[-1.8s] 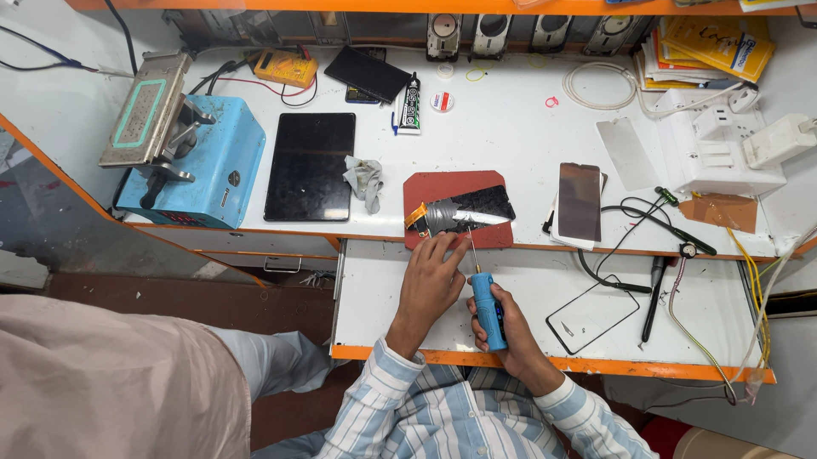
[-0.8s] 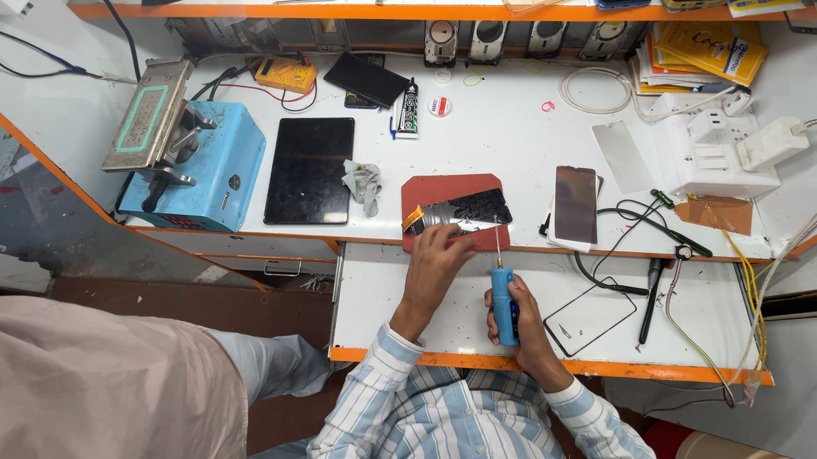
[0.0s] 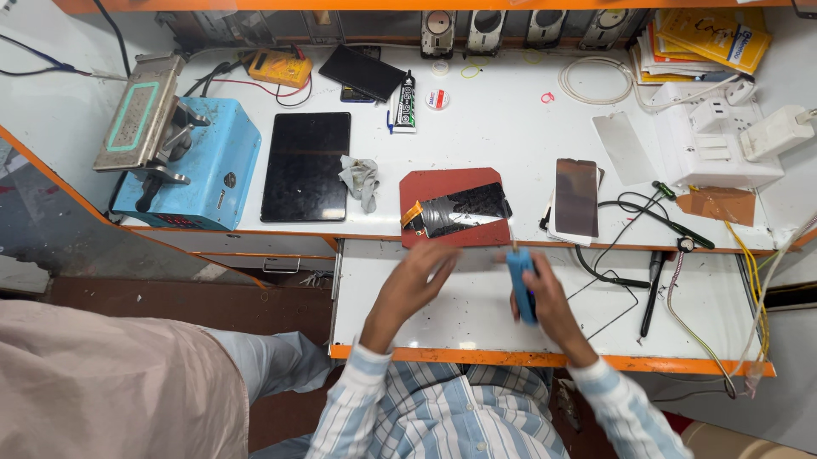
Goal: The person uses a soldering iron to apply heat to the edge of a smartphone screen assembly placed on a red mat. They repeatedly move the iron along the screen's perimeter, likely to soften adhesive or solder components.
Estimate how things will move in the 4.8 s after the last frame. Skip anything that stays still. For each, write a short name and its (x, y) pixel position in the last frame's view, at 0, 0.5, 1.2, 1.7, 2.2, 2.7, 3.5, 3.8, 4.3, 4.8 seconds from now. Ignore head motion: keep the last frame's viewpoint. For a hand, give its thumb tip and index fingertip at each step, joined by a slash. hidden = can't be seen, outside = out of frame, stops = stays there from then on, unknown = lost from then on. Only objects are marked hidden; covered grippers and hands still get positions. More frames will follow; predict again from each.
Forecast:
blue handheld soldering tool: (522, 284) (503, 245) (508, 243) (510, 244) (511, 243) (511, 242) (480, 306) (478, 304) (483, 311) (508, 324)
left hand: (454, 265)/(457, 251) (478, 265)/(475, 254) (494, 250)/(476, 201) (485, 250)/(467, 205) (488, 260)/(480, 219) (423, 228)/(401, 206) (425, 225)/(413, 213) (426, 224)/(415, 212) (424, 224)/(414, 208) (411, 225)/(406, 214)
right hand: (527, 272)/(507, 260) (502, 228)/(496, 216) (509, 222)/(497, 211) (512, 225)/(501, 212) (513, 222)/(500, 213) (514, 224)/(503, 213) (477, 287)/(462, 290) (475, 287)/(459, 286) (479, 293)/(464, 295) (506, 306)/(490, 307)

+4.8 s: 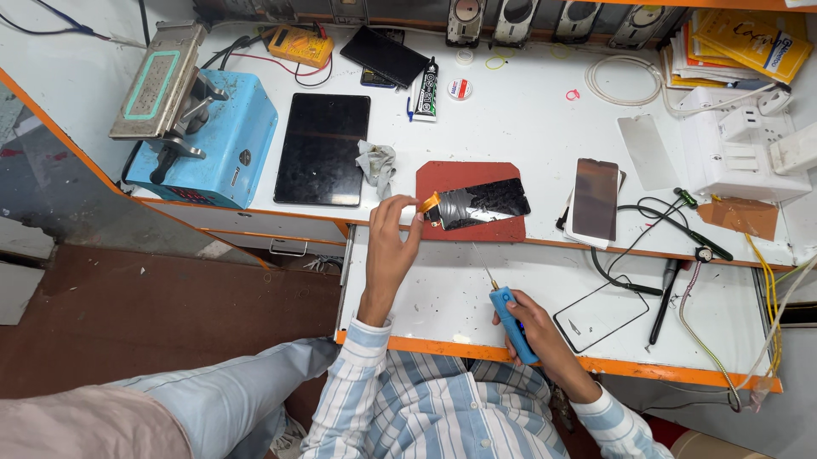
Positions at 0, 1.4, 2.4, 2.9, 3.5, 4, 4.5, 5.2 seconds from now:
blue handheld soldering tool: (512, 323) (507, 325) (512, 326) (527, 307) stops
left hand: (422, 217)/(417, 205) (447, 246)/(437, 217) (449, 244)/(441, 225) (455, 245)/(451, 224) (486, 264)/(491, 237) (484, 264)/(491, 238) (488, 264)/(496, 236) (482, 265)/(489, 239)
right hand: (511, 304)/(495, 304) (509, 308)/(493, 300) (513, 302)/(490, 313) (527, 283)/(512, 292) (528, 285)/(506, 291) (527, 283)/(507, 292) (527, 279)/(503, 284) (528, 278)/(495, 282)

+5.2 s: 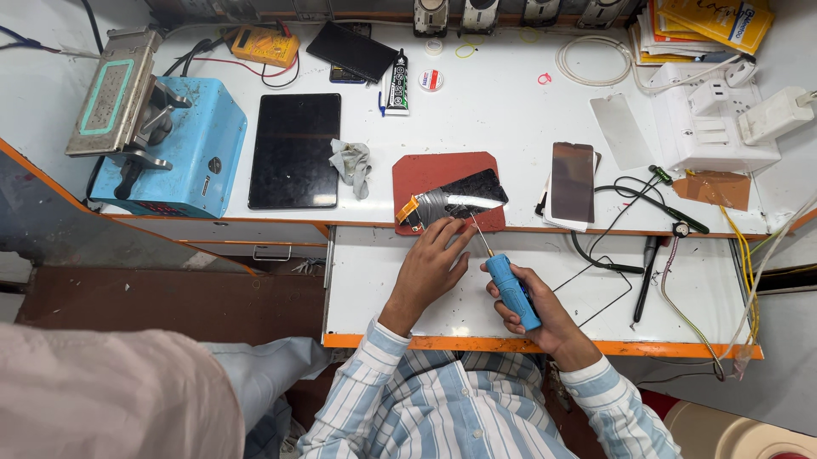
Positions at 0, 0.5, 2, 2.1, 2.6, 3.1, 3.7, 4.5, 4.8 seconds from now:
blue handheld soldering tool: (512, 289) (511, 290) (509, 293) (509, 292) (500, 296) (497, 296) (505, 294) (518, 289) (517, 288)

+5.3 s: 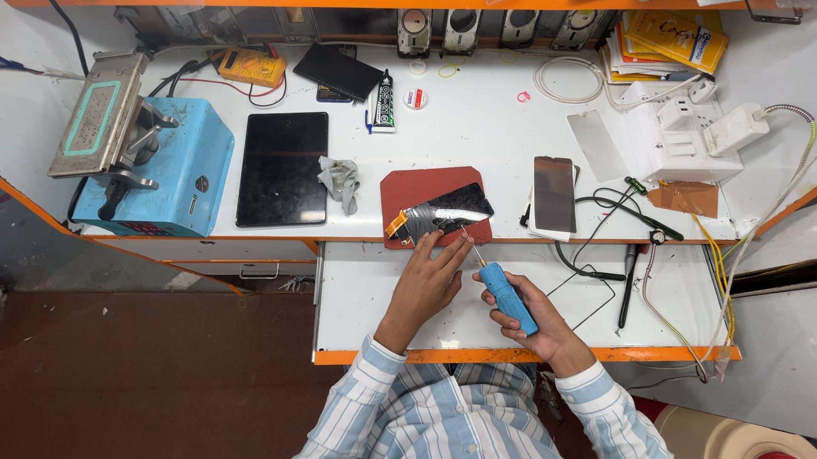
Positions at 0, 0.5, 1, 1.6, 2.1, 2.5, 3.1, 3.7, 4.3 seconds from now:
blue handheld soldering tool: (507, 297) (507, 298) (506, 300) (501, 300) (485, 302) (503, 281) (492, 250) stops
left hand: (459, 275)/(469, 240) (455, 272)/(465, 240) (456, 273)/(463, 242) (457, 275)/(464, 241) (453, 272)/(466, 238) (460, 252)/(452, 221) (458, 242)/(468, 210) (471, 253)/(464, 208) (474, 256)/(467, 214)
right hand: (509, 273)/(476, 279) (507, 273)/(473, 279) (507, 277)/(474, 282) (502, 275)/(472, 281) (491, 279)/(468, 282) (511, 265)/(496, 257) (493, 225)/(483, 213) (491, 220)/(479, 207) (489, 215)/(479, 203)

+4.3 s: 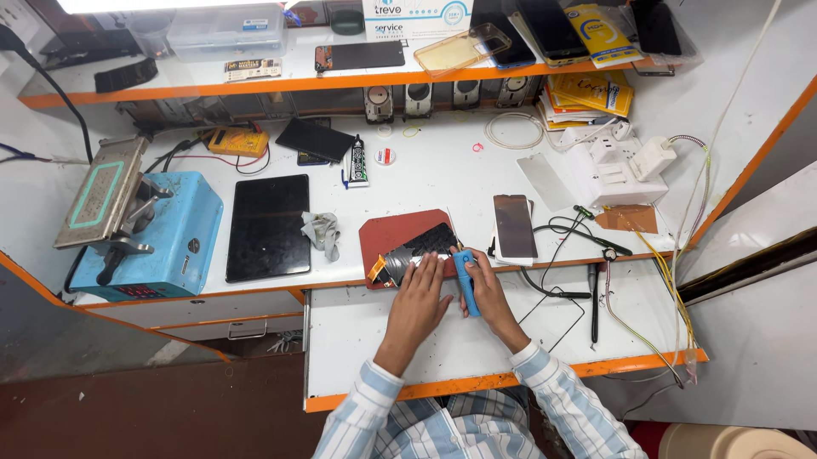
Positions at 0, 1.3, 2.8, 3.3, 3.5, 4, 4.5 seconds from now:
blue handheld soldering tool: (467, 280) (471, 327) (472, 312) (462, 328) (458, 332) (453, 335) (449, 335)
left hand: (455, 294)/(444, 254) (396, 287)/(394, 273) (402, 307)/(404, 284) (403, 310)/(404, 284) (405, 312)/(404, 286) (410, 311)/(405, 286) (411, 318)/(406, 286)
right hand: (463, 253)/(453, 243) (464, 307)/(454, 315) (455, 303)/(452, 313) (453, 315)/(442, 309) (449, 318)/(438, 313) (446, 320)/(433, 320) (442, 318)/(432, 322)

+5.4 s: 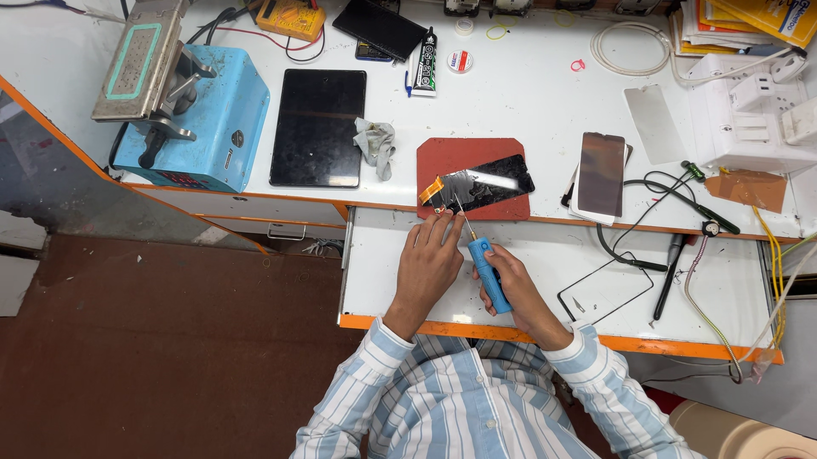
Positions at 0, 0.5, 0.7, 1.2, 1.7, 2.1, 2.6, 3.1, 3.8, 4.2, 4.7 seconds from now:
blue handheld soldering tool: (489, 273) (490, 272) (490, 273) (484, 277) (496, 272) (499, 275) (491, 276) (487, 277) (490, 276) (529, 252) (521, 255)
left hand: (454, 249)/(459, 215) (458, 248)/(462, 214) (458, 248)/(462, 214) (461, 249)/(466, 212) (460, 246)/(464, 209) (459, 245)/(464, 210) (457, 244)/(461, 210) (456, 245)/(462, 209) (454, 236)/(459, 210) (456, 226)/(448, 211) (460, 227)/(458, 204)
right hand: (489, 254)/(475, 258) (491, 254)/(477, 256) (491, 253)/(477, 256) (485, 257)/(472, 264) (497, 251)/(484, 259) (498, 254)/(485, 258) (492, 255)/(477, 257) (489, 255)/(474, 261) (497, 255)/(480, 255) (541, 234)/(520, 226) (528, 237)/(509, 228)

